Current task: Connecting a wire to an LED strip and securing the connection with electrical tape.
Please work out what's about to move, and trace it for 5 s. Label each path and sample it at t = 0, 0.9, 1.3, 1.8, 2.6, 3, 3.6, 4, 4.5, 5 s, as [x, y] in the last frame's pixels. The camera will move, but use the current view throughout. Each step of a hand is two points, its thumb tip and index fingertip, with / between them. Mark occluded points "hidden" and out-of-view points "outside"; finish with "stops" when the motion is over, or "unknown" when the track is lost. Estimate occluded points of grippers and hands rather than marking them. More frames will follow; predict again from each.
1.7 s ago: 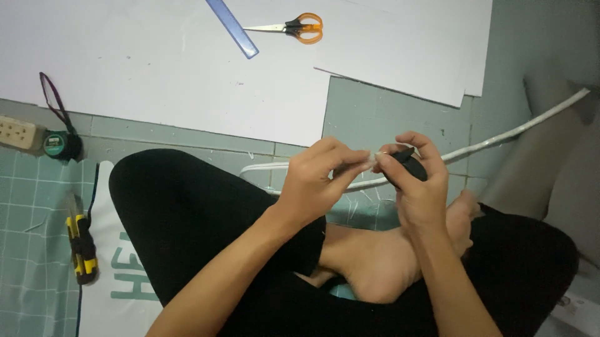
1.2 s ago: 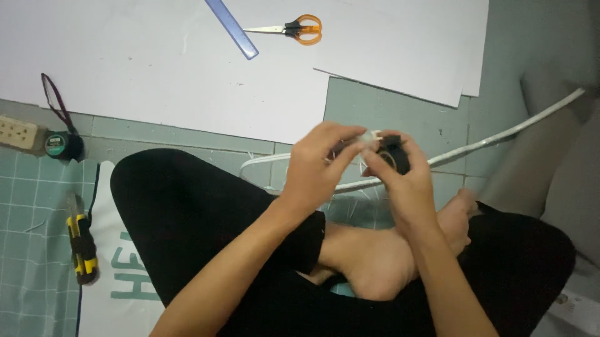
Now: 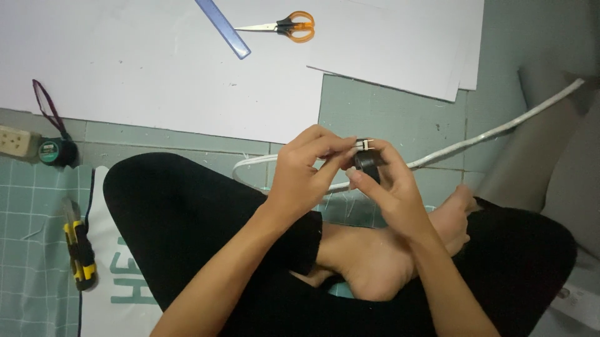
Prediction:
right hand: [354, 177]/[354, 150] [355, 178]/[353, 152] [356, 177]/[354, 151] [356, 178]/[352, 154] [356, 180]/[352, 154] [351, 185]/[351, 152] [343, 192]/[349, 154] stops

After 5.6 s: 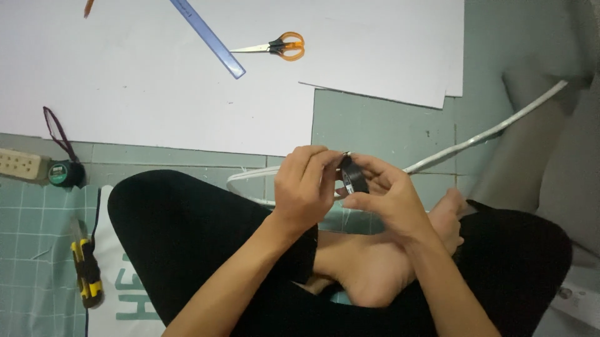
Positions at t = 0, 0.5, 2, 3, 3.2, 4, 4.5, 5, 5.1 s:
black electrical tape roll: [353, 176] [354, 179] [349, 187] [363, 185] [362, 191] [354, 200] [352, 193] [351, 185] [350, 184]
white wire with two-pin connector: [339, 193] [339, 195] [329, 196] [345, 193] [338, 194] [321, 196] [326, 195] stops
left hand: [334, 156]/[340, 154] [336, 160]/[346, 163] [334, 158]/[340, 156] [342, 172]/[356, 164] [338, 180]/[347, 169] [330, 184]/[329, 180] [334, 174]/[346, 159] [334, 170]/[340, 157] [331, 168]/[339, 156]
right hand: [344, 207]/[349, 168] [348, 207]/[350, 167] [338, 226]/[343, 171] [356, 215]/[356, 169] [358, 224]/[357, 172] [349, 237]/[342, 175] [346, 232]/[355, 148] [345, 223]/[354, 143] [347, 221]/[352, 143]

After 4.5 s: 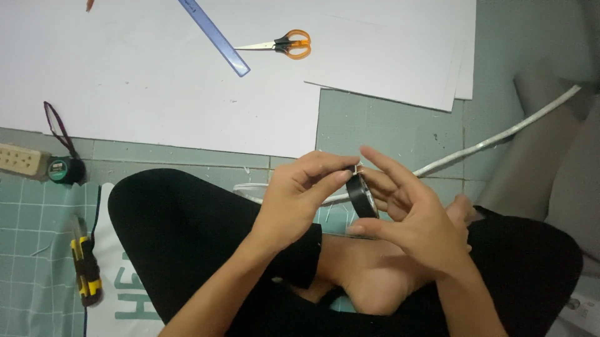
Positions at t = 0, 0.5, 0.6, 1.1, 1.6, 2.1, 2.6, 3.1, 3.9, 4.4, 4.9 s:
black electrical tape roll: [362, 197] [360, 188] [360, 188] [356, 185] [355, 185] [354, 185] [354, 185] [355, 185] [356, 188] [353, 186] [359, 181]
left hand: [344, 177]/[357, 162] [344, 173]/[351, 160] [341, 171]/[350, 159] [338, 167]/[345, 155] [337, 167]/[344, 153] [338, 165]/[344, 152] [337, 165]/[345, 151] [339, 165]/[345, 153] [343, 166]/[346, 153] [341, 159]/[344, 155] [337, 168]/[345, 146]
right hand: [355, 237]/[365, 151] [354, 228]/[364, 145] [356, 226]/[363, 145] [350, 228]/[361, 146] [350, 226]/[360, 146] [348, 227]/[361, 147] [349, 229]/[362, 147] [349, 228]/[363, 148] [355, 227]/[363, 145] [351, 224]/[364, 143] [360, 219]/[367, 142]

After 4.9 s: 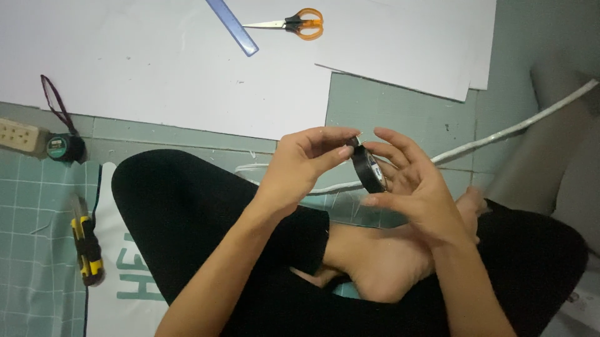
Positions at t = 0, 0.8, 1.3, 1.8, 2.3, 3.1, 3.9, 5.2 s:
black electrical tape roll: [368, 169] [525, 190] [451, 218] [471, 237] [461, 252] [445, 221] [408, 193] [419, 188]
white wire with two-pin connector: [339, 188] [399, 223] [598, 142] [582, 150] [537, 158] [536, 146] [519, 143] [383, 190]
left hand: [348, 156]/[356, 134] [494, 157]/[493, 121] [462, 202]/[486, 174] [469, 221]/[448, 222] [460, 227]/[413, 246] [424, 194]/[433, 175] [420, 167]/[417, 149] [417, 165]/[423, 145]
right hand: [369, 207]/[378, 131] [501, 227]/[541, 85] [505, 195]/[486, 169] [499, 206]/[502, 205] [488, 208]/[471, 206] [473, 171]/[455, 167] [434, 149]/[424, 136] [422, 197]/[422, 116]

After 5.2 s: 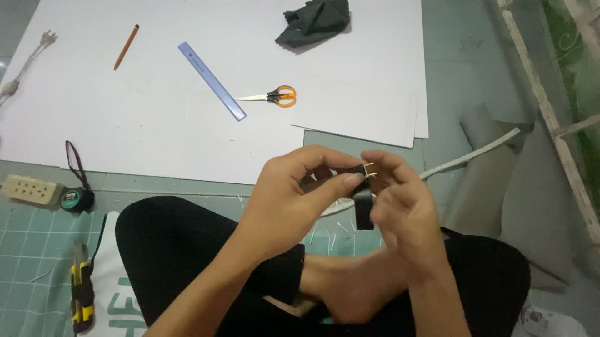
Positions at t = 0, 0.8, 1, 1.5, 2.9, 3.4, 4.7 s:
black electrical tape roll: [364, 206] [367, 199] [364, 193] [372, 197] [411, 222] [404, 188] [409, 193]
white wire with two-pin connector: [337, 209] [340, 208] [341, 208] [347, 208] [323, 217] [342, 211] [348, 208]
left hand: [355, 185]/[359, 172] [347, 173]/[348, 166] [347, 173]/[347, 167] [352, 186]/[359, 175] [375, 173]/[384, 194] [379, 155]/[393, 168] [389, 155]/[393, 163]
right hand: [367, 213]/[367, 155] [354, 228]/[356, 174] [354, 227]/[354, 174] [371, 227]/[359, 178] [394, 263]/[393, 188] [395, 222]/[412, 146] [401, 230]/[422, 139]

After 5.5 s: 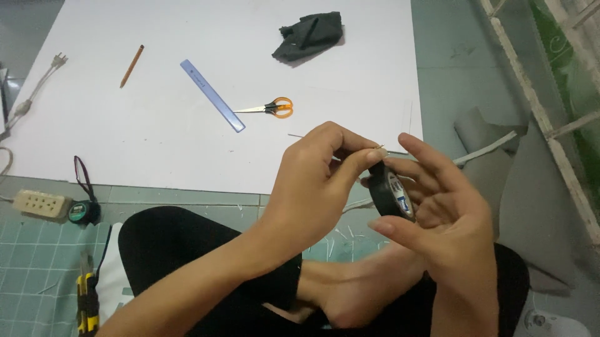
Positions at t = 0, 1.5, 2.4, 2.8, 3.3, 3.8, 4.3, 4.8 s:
black electrical tape roll: [390, 195] [293, 21] [332, 138] [356, 195] [377, 195] [391, 194] [409, 202] [407, 198]
white wire with two-pin connector: [356, 205] [319, 196] [309, 92] [293, 106] [296, 111] [286, 122] [295, 126] [303, 127]
left hand: [375, 158]/[369, 158] [213, 9]/outside [296, 136]/[305, 119] [347, 171]/[352, 161] [347, 168]/[352, 161] [348, 176]/[366, 156] [354, 189]/[368, 174] [367, 182]/[377, 173]
right hand: [381, 231]/[408, 139] [339, 205]/[331, 201] [341, 182]/[353, 91] [352, 241]/[365, 153] [380, 222]/[357, 176] [403, 219]/[373, 169] [415, 231]/[392, 171] [418, 230]/[393, 168]

